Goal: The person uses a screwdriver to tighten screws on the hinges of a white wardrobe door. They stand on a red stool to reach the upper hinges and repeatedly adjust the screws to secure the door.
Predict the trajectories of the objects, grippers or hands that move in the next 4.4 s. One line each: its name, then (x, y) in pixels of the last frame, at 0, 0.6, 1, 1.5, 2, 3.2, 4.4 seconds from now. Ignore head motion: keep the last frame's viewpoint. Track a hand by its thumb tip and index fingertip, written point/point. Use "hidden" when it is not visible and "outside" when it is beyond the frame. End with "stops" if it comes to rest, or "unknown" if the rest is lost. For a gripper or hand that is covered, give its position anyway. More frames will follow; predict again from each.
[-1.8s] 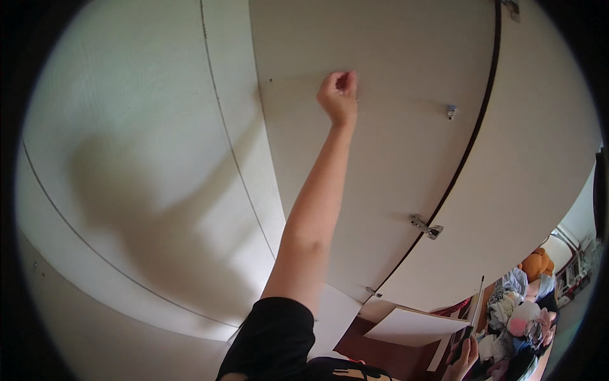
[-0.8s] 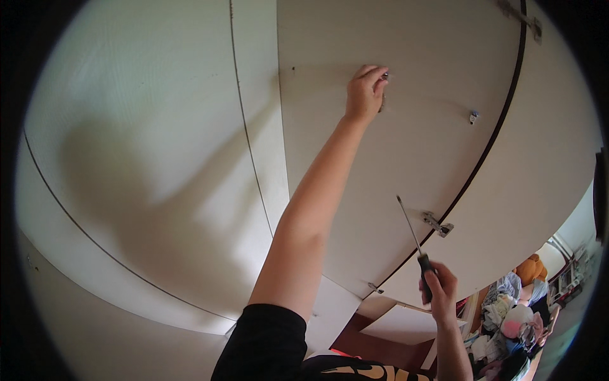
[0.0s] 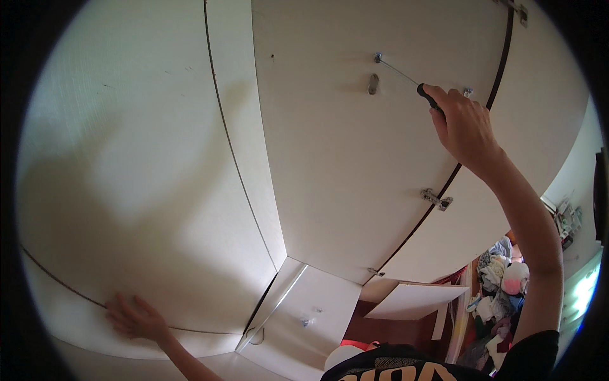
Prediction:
black and yellow screwdriver: (419, 88) (401, 71) (374, 65) (400, 63) (405, 56) (364, 272) (418, 277)
left hand: (129, 299)/(114, 297) (142, 312)/(127, 307) (145, 315)/(130, 309) (144, 315)/(130, 308) (141, 315)/(131, 311) (134, 314)/(123, 306) (319, 354)/(313, 348)
right hand: (438, 109)/(432, 91) (426, 85)/(425, 84) (409, 75)/(417, 72) (406, 64)/(404, 57) (421, 60)/(405, 43) (373, 285)/(370, 277) (422, 289)/(419, 285)

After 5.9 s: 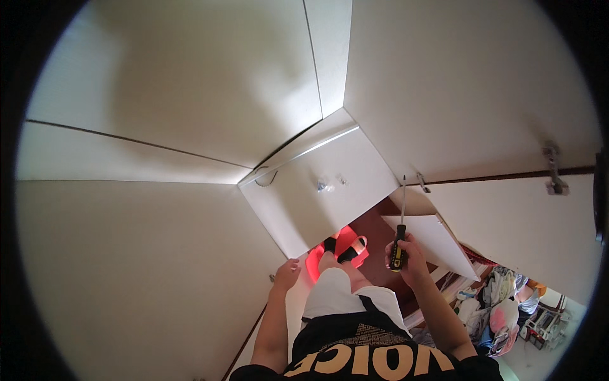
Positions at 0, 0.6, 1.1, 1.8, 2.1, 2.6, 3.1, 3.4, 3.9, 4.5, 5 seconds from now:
black and yellow screwdriver: (402, 227) (389, 240) (380, 227) (353, 184) (350, 182) (354, 185) (358, 186) (361, 189) (360, 188) (354, 185) (359, 189)
small metal shelf bracket: hidden hidden hidden hidden hidden hidden hidden (325, 193) (339, 192) (338, 198) (339, 201)
small clear bag of screws: (342, 180) (342, 180) (342, 180) (342, 180) (339, 183) (345, 185) (347, 186) (349, 190) (346, 190) (343, 196) (344, 198)
left hand: (300, 267)/(297, 260) (325, 206)/(321, 204) (321, 189)/(314, 183) (323, 189)/(320, 187) (323, 191)/(321, 189) (328, 189)/(325, 187) (330, 189)/(327, 188) (328, 190)/(328, 189) (345, 188)/(346, 189) (346, 196)/(345, 195) (347, 199)/(347, 200)
right hand: (401, 241)/(398, 235) (386, 251)/(387, 246) (373, 236)/(376, 232) (348, 189)/(353, 185) (347, 187)/(352, 185) (349, 190)/(352, 191) (352, 191)/(353, 192) (354, 194)/(354, 195) (350, 194)/(350, 194) stops

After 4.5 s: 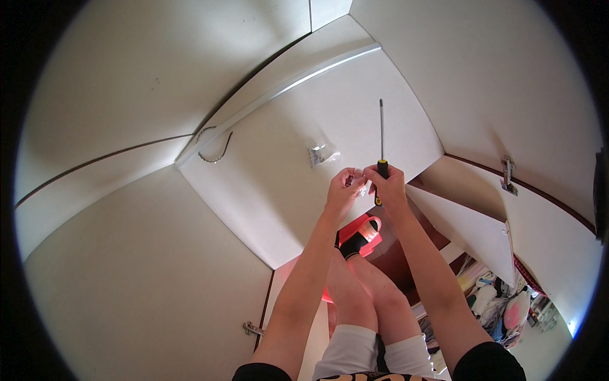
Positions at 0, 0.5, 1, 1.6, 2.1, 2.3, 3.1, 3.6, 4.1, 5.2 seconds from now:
black and yellow screwdriver: (383, 160) (392, 167) (379, 164) (385, 166) (408, 170) (407, 187) hidden hidden hidden hidden
small metal shelf bracket: (349, 181) (353, 189) (349, 192) (354, 184) (325, 178) (342, 179) hidden hidden hidden hidden
small clear bag of screws: (363, 182) (365, 186) (363, 188) (366, 182) (337, 163) (344, 158) stops
left hand: (365, 178)/(362, 176) (368, 185)/(367, 185) (366, 185)/(366, 181) (368, 183)/(367, 179) (334, 176)/(329, 166) (348, 182)/(342, 165) unknown
right hand: (367, 170)/(366, 171) (371, 175)/(374, 173) (370, 178)/(369, 179) (374, 171)/(375, 174) (391, 171)/(390, 174) (388, 193)/(387, 195) unknown

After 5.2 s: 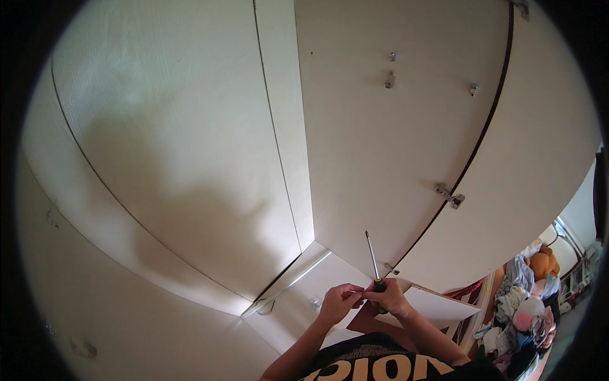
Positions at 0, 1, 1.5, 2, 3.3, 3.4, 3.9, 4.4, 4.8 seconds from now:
black and yellow screwdriver: (379, 279) (381, 269) (402, 269) (414, 277) (398, 233) (394, 215) (402, 124) (411, 123) (414, 123)
small metal shelf bracket: hidden (322, 237) (309, 153) (347, 157) (268, 142) (265, 138) (303, 70) (311, 52) (316, 51)
left hand: (359, 293)/(362, 291) (318, 230)/(320, 228) (305, 148)/(306, 144) (346, 151)/(349, 145) (262, 139)/(262, 134) (260, 135)/(261, 132) (302, 67)/(303, 66) (311, 47)/(312, 45) (314, 45)/(316, 44)
right hand: (365, 295)/(368, 296) (378, 286)/(375, 275) (397, 284)/(396, 274) (410, 293)/(411, 283) (399, 247)/(399, 234) (396, 226)/(394, 213) (414, 138)/(412, 123) (424, 132)/(421, 120) (426, 132)/(423, 120)

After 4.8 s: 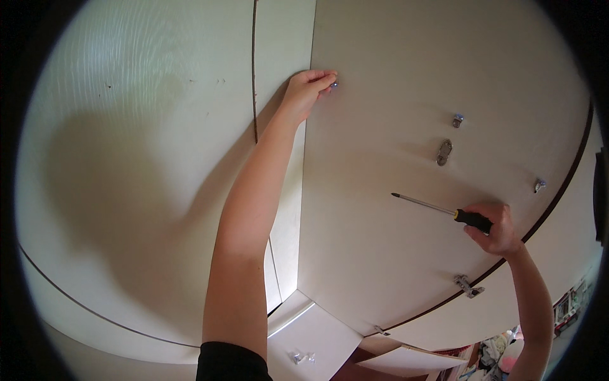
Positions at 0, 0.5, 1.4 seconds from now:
black and yellow screwdriver: (456, 214) (440, 194) (388, 81)
right hand: (469, 228)/(468, 213) (455, 212)/(455, 195) (417, 88)/(417, 85)

